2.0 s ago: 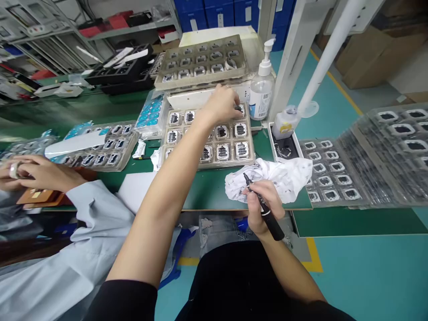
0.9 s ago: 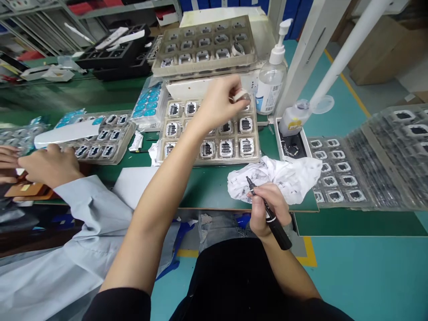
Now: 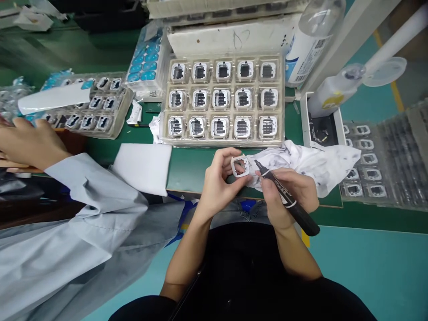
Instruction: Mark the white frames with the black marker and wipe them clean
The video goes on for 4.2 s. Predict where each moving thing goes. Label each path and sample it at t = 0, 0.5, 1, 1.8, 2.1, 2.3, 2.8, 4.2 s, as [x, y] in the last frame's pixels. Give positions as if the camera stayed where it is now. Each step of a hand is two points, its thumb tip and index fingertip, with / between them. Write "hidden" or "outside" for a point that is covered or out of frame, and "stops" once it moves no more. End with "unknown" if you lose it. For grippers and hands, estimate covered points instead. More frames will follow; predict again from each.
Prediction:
black marker: [288, 199] [282, 201] [282, 198] [282, 196] [280, 198] [279, 199] [274, 202] [279, 197]
left hand: [254, 176]/[244, 155] [256, 179]/[246, 162] stops
right hand: [259, 181]/[273, 175] [253, 182]/[259, 180] [254, 177]/[260, 179] [255, 174]/[258, 177] [253, 175]/[255, 178] [254, 175]/[256, 177] [249, 177]/[251, 178] [254, 173]/[256, 178]

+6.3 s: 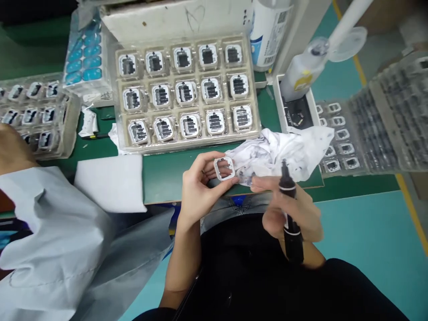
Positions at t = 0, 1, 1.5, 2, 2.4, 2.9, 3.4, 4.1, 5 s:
white square frame: [224, 169] [225, 172] [260, 189] [288, 195] [281, 193] [263, 176] [268, 175] [264, 175] [261, 173]
black marker: [290, 212] [322, 206] [324, 213] [350, 216] [355, 205] [336, 200] [321, 196] [297, 196] [311, 198]
small white wipe: hidden [291, 182] [297, 192] [324, 194] [332, 193] [315, 188] [302, 184] [277, 184] [289, 190]
left hand: [243, 182]/[224, 157] [240, 183]/[225, 161] [279, 208]/[259, 175] [299, 215]/[292, 184] [294, 213]/[283, 180] [283, 187]/[263, 163] [288, 188]/[269, 164] [280, 198]/[263, 172] [276, 190]/[260, 165]
right hand: [261, 204]/[268, 185] [294, 186]/[315, 186] [294, 193]/[323, 198] [325, 192]/[356, 199] [331, 179]/[348, 185] unknown

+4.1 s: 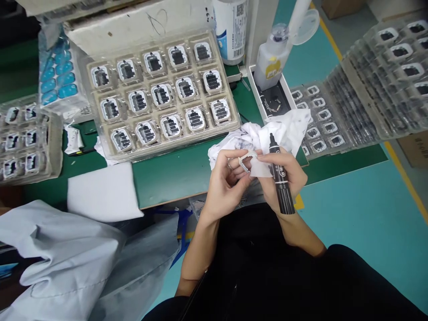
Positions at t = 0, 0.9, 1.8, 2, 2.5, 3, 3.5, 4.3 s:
black marker: [280, 176] [293, 174] [286, 177] [282, 176] [310, 172] [298, 178] [272, 187] [277, 187]
small white wipe: [261, 168] [272, 171] [270, 166] [269, 166] [295, 163] [280, 169] [248, 173] [246, 177]
left hand: [265, 180]/[247, 159] [262, 174]/[243, 153] [261, 171]/[248, 152] [260, 170]/[249, 151] [261, 168]/[238, 153] [264, 167]/[241, 152] [260, 171]/[233, 158] [254, 176]/[235, 167]
right hand: [251, 162]/[257, 161] [268, 167]/[266, 164] [265, 166]/[264, 157] [264, 168]/[260, 161] [290, 156]/[300, 157] [273, 162]/[283, 168] [247, 173]/[248, 178] [249, 173]/[252, 177]

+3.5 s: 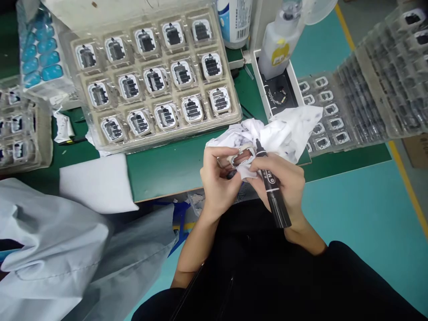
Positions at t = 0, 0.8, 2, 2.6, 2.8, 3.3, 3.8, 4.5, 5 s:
white square frame: [241, 159] [246, 162] [247, 152] [219, 143] [204, 154] [211, 156] [209, 154] [228, 161] [238, 166]
black marker: [272, 185] [277, 186] [296, 173] [322, 131] [332, 115] [301, 99] [280, 89] stops
small white wipe: [247, 169] [245, 173] [265, 164] [261, 114] [260, 99] [257, 64] [293, 128] [243, 162] [252, 160]
left hand: [260, 168]/[232, 153] [254, 173]/[234, 163] [273, 161]/[242, 145] [242, 144]/[210, 140] [224, 152]/[195, 150] [226, 157]/[200, 152] [226, 155]/[199, 152] [236, 164]/[224, 162] [246, 169]/[239, 177]
right hand: [246, 170]/[247, 175] [249, 169]/[251, 174] [264, 158]/[275, 136] unknown

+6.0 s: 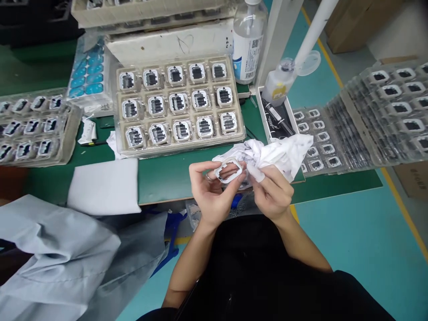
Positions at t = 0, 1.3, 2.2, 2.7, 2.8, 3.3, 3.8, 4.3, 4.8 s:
white square frame: [229, 171] [234, 170] [238, 176] [240, 171] [241, 172] [242, 171] stops
small white wipe: [255, 172] [252, 174] [256, 176] [243, 179] [241, 180] [243, 178] [244, 179] [244, 179] [248, 178]
left hand: [249, 175]/[219, 166] [251, 175]/[226, 169] [254, 186]/[231, 170] [255, 181]/[239, 164] [254, 181]/[240, 164] [248, 180]/[242, 165] [248, 182]/[246, 166] [250, 183]/[247, 168] [257, 185]/[246, 166]
right hand: [252, 176]/[245, 167] [254, 173]/[246, 166] [256, 175]/[252, 170] [251, 184]/[238, 182] [250, 184]/[238, 183] [251, 183]/[240, 182] [248, 183]/[243, 185] [251, 179]/[250, 185] [250, 182]/[244, 184]

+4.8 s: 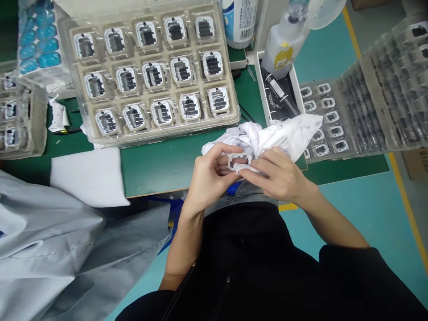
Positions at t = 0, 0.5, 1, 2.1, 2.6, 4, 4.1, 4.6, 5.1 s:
white square frame: [239, 160] [237, 157] [234, 159] [233, 159] [232, 159] [229, 158] [228, 158] [216, 155] [199, 156]
small white wipe: [244, 168] [252, 170] [235, 169] [238, 167] [236, 166] [253, 158] [254, 157] [264, 154] [259, 161]
left hand: [254, 176]/[241, 154] [252, 167]/[236, 151] [240, 165]/[227, 155] [239, 165]/[231, 155] [239, 165]/[230, 154] [249, 167]/[224, 151] [249, 167]/[224, 151] [236, 158]/[208, 149] [220, 155]/[191, 152]
right hand: [246, 171]/[239, 174] [248, 176]/[243, 173] [240, 174]/[228, 175] [241, 167]/[229, 171] [240, 168]/[228, 174] [252, 162]/[247, 161] [251, 161]/[249, 155] [261, 153]/[264, 136] [254, 164]/[255, 155]

